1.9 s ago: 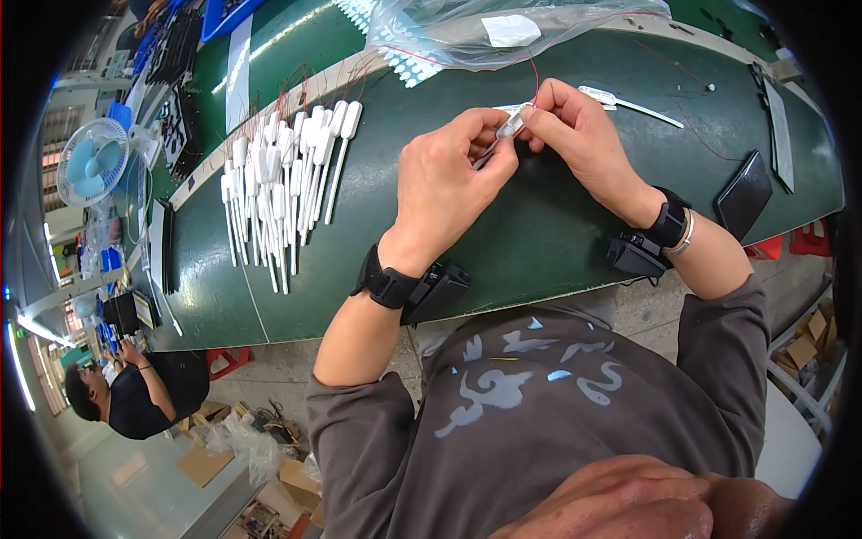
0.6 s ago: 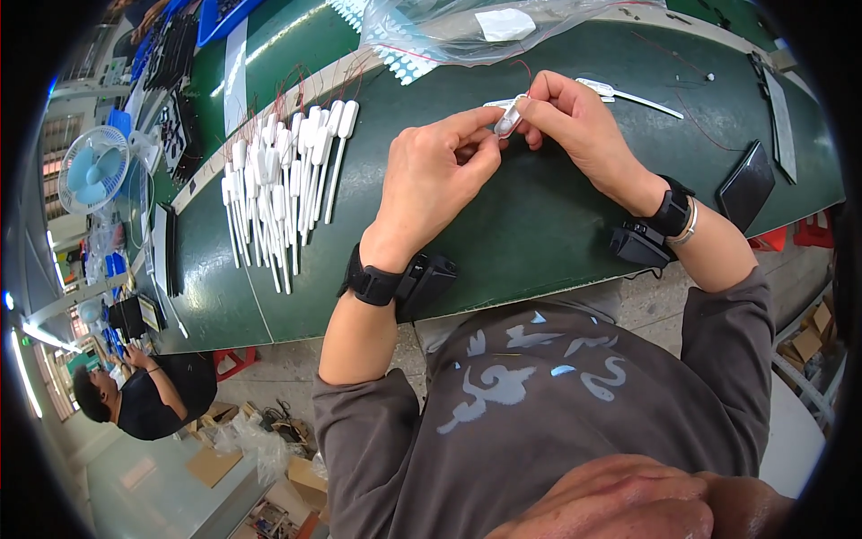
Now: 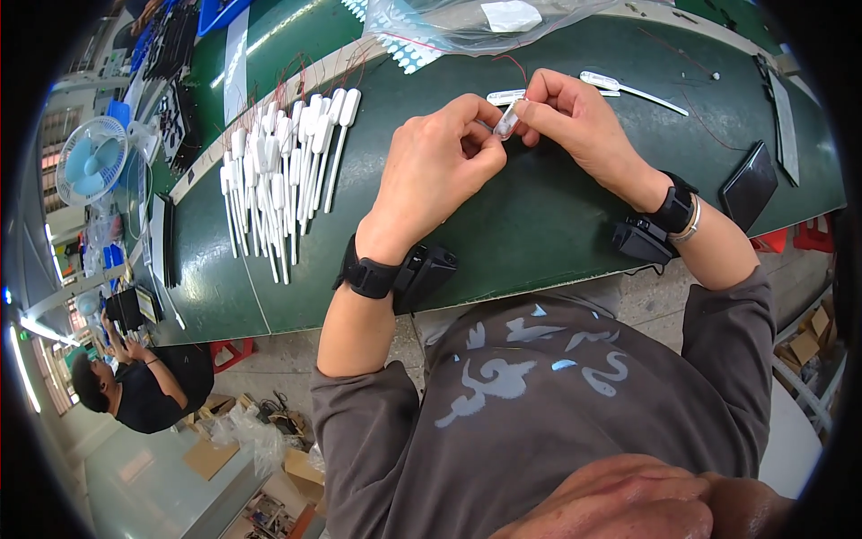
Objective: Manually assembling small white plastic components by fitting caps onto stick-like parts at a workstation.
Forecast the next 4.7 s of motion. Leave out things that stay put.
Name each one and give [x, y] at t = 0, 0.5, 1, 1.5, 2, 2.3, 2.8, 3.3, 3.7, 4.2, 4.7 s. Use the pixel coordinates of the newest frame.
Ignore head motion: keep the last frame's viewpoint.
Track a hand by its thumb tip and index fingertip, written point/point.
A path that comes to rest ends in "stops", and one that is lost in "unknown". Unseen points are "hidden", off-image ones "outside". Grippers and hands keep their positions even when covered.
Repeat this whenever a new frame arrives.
white plastic stick housing with red wires: [505, 125] [509, 107] [515, 99] [504, 104] [503, 104] [502, 106] [502, 107] [502, 111] stops
left hand: [491, 140]/[493, 126] [495, 119]/[498, 92] [498, 121]/[505, 101] [491, 110]/[490, 101] [494, 113]/[492, 104] [490, 122]/[484, 108] [486, 123]/[482, 117] [486, 128]/[482, 125] [489, 128]/[486, 121] [491, 129]/[488, 123] [451, 95]/[445, 94]
right hand: [518, 105]/[531, 118] [523, 88]/[533, 104] [524, 82]/[532, 102] [521, 95]/[527, 106] [517, 99]/[525, 108] [518, 95]/[524, 104] [512, 102]/[523, 108] [513, 106]/[524, 117] [517, 105]/[528, 119] [518, 104]/[526, 117] [531, 86]/[530, 103]

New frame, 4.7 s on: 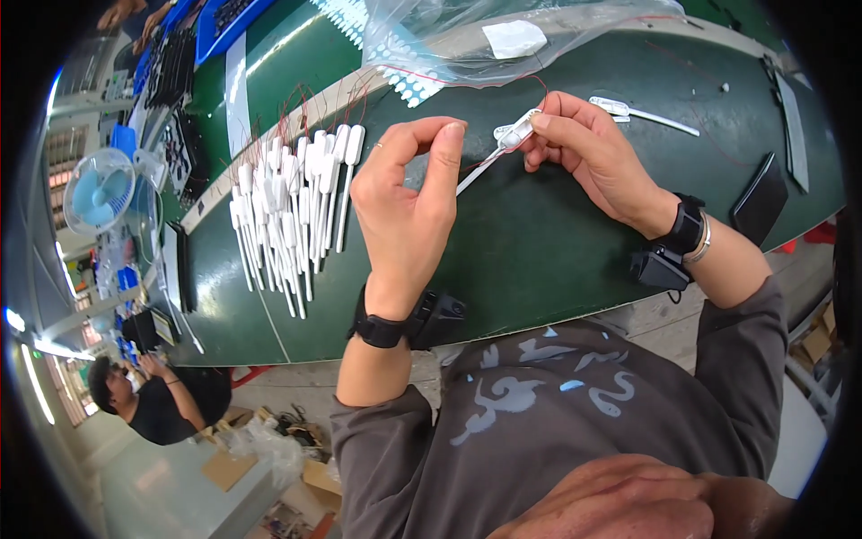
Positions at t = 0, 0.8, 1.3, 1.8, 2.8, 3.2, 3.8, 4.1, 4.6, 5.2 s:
white plastic stick housing with red wires: [504, 147] [495, 180] [483, 188] [484, 188] [487, 202] [493, 199] [491, 184] [509, 157] [511, 165] [495, 157]
white plastic stick cover with hole: hidden hidden hidden hidden [390, 150] [408, 150] [399, 138] [478, 177] [494, 169] [480, 166]
left hand: [457, 136]/[450, 134] [429, 73]/[418, 70] outside [473, 2]/outside [344, 109]/[352, 91] [364, 147]/[362, 135] [402, 162]/[395, 142] [473, 188]/[463, 171] [490, 183]/[480, 163] [474, 186]/[461, 168]
right hand: [539, 119]/[539, 136] [528, 140]/[535, 155] [513, 152]/[520, 162] [506, 160]/[513, 167] [517, 168]/[526, 177] [524, 160]/[533, 172] [526, 144]/[534, 160] [532, 134]/[531, 148] [532, 135]/[524, 149] [523, 150]/[489, 135]

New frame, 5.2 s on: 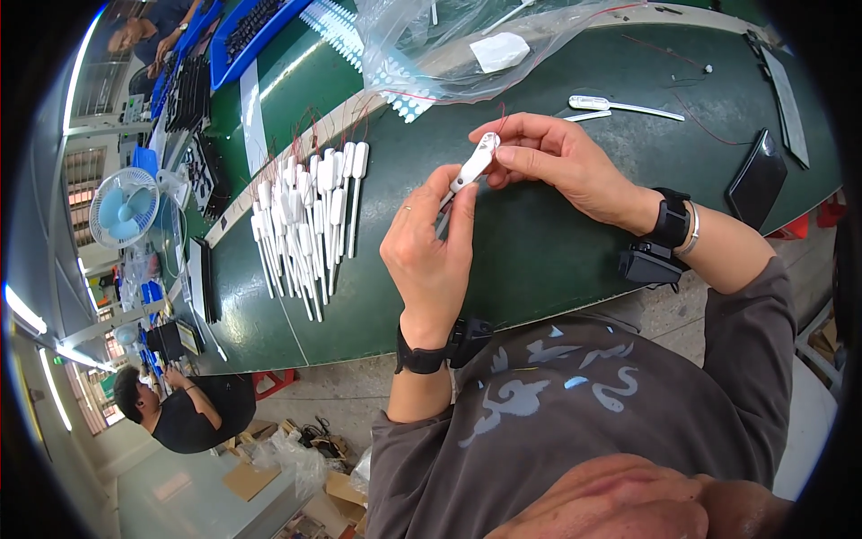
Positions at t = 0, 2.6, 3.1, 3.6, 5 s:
white plastic stick housing with red wires: [482, 162] [490, 173] [492, 173] [493, 175] [472, 183]
white plastic stick cover with hole: [469, 171] [469, 192] [471, 193] [477, 188] [466, 183]
left hand: [466, 190]/[453, 175] [469, 206]/[458, 187] [470, 208]/[458, 188] [473, 199]/[459, 184] [466, 196]/[451, 180]
right hand: [505, 152]/[475, 142] [505, 141]/[501, 152] [505, 146]/[501, 155] [504, 143]/[504, 154] [501, 168]/[472, 158]

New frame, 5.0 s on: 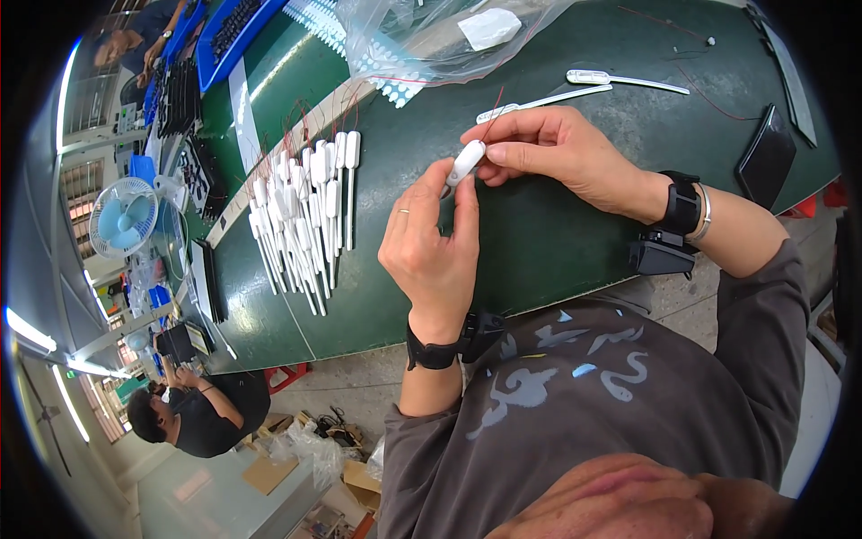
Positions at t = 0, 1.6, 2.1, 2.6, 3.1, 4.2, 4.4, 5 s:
white plastic stick housing with red wires: [467, 167] [484, 176] [479, 168] [484, 166] [482, 166] [520, 178] [513, 172] [499, 143]
white plastic stick cover with hole: [461, 167] [478, 173] [475, 165] [480, 164] [478, 164] [514, 173] [506, 164] [498, 140]
left hand: [462, 181]/[445, 165] [485, 184]/[466, 171] [474, 184]/[460, 154] [480, 182]/[466, 156] [481, 179]/[465, 156] [488, 164]/[488, 148] [490, 164]/[488, 146] [466, 142]/[467, 135]
right hand: [496, 150]/[467, 141] [499, 173]/[478, 156] [500, 157]/[476, 142] [505, 147]/[494, 143] [502, 171]/[477, 150] [512, 173]/[496, 157] [513, 175]/[496, 155] [507, 157]/[491, 145]

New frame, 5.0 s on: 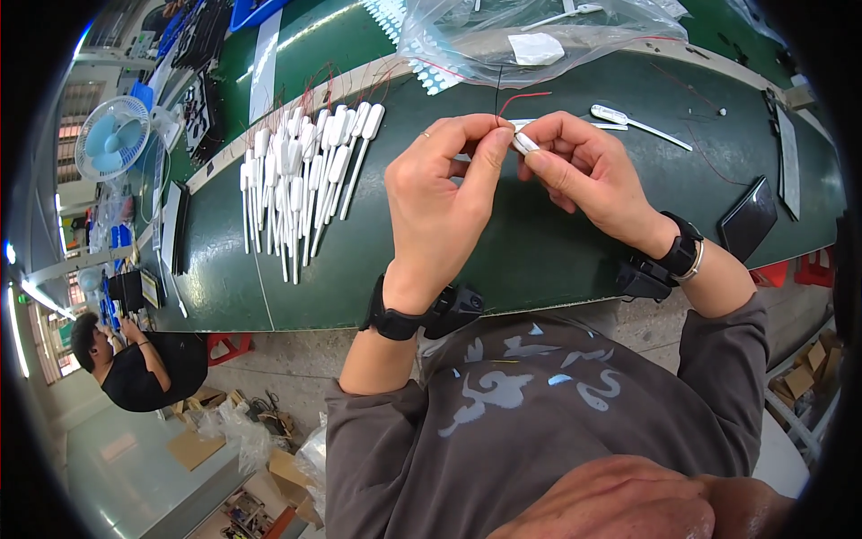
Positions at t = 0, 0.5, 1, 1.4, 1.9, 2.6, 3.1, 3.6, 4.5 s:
white plastic stick housing with red wires: [528, 147] [528, 148] [529, 145] [545, 161] [549, 175] [525, 156] [530, 161] [533, 139] [522, 146]
white plastic stick cover with hole: [528, 144] [528, 145] [529, 142] [545, 160] [549, 171] [526, 154] [529, 158] [533, 137] [521, 143]
left hand: [501, 137]/[501, 133] [506, 142]/[499, 142] [512, 137]/[507, 136] [498, 133]/[494, 119] [501, 148]/[509, 135] [499, 161]/[497, 159] [503, 166]/[501, 163] [491, 135]/[486, 127] [511, 150]/[513, 143]
right hand: [533, 161]/[517, 148] [530, 161]/[524, 146] [535, 151]/[526, 152] [538, 136]/[520, 149] [539, 139]/[517, 160] [532, 167]/[518, 153] [536, 171]/[527, 159] [538, 152]/[523, 145] [533, 158]/[529, 139]

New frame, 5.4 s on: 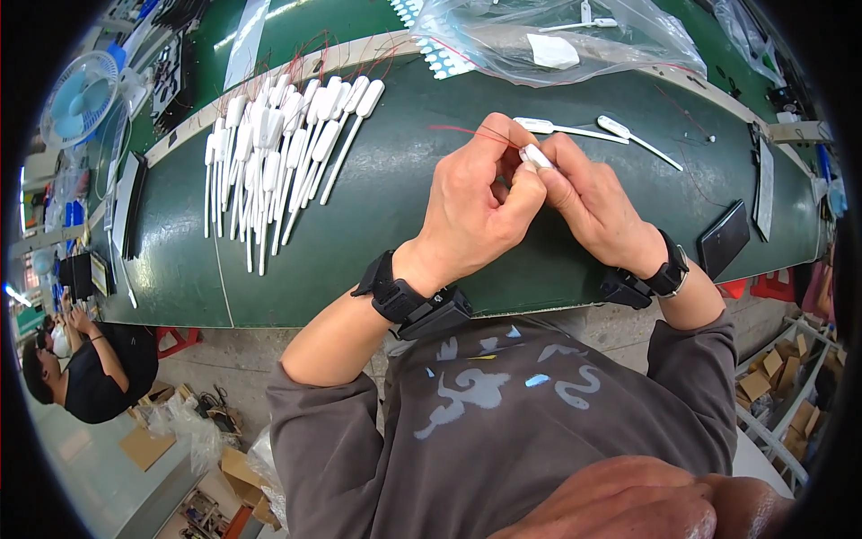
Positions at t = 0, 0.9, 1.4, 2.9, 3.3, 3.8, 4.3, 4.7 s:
white plastic stick housing with red wires: [535, 159] [540, 139] [540, 143] [543, 152] [543, 154] [542, 154] [577, 142] [547, 165]
white plastic stick cover with hole: [537, 156] [544, 137] [543, 140] [547, 151] [547, 152] [547, 152] [581, 143] [550, 158]
left hand: [528, 163]/[524, 158] [534, 150]/[536, 130] [514, 123]/[519, 122] [518, 128]/[518, 129] [520, 130]/[518, 130] [521, 131]/[518, 132] [552, 172]/[543, 157] [548, 184]/[553, 171]
right hand: [543, 175]/[534, 171] [551, 146]/[545, 159] [550, 148]/[543, 165] [561, 138]/[543, 171] [558, 144]/[544, 173] [557, 143]/[542, 175] [595, 112]/[557, 117] [573, 128]/[538, 123]

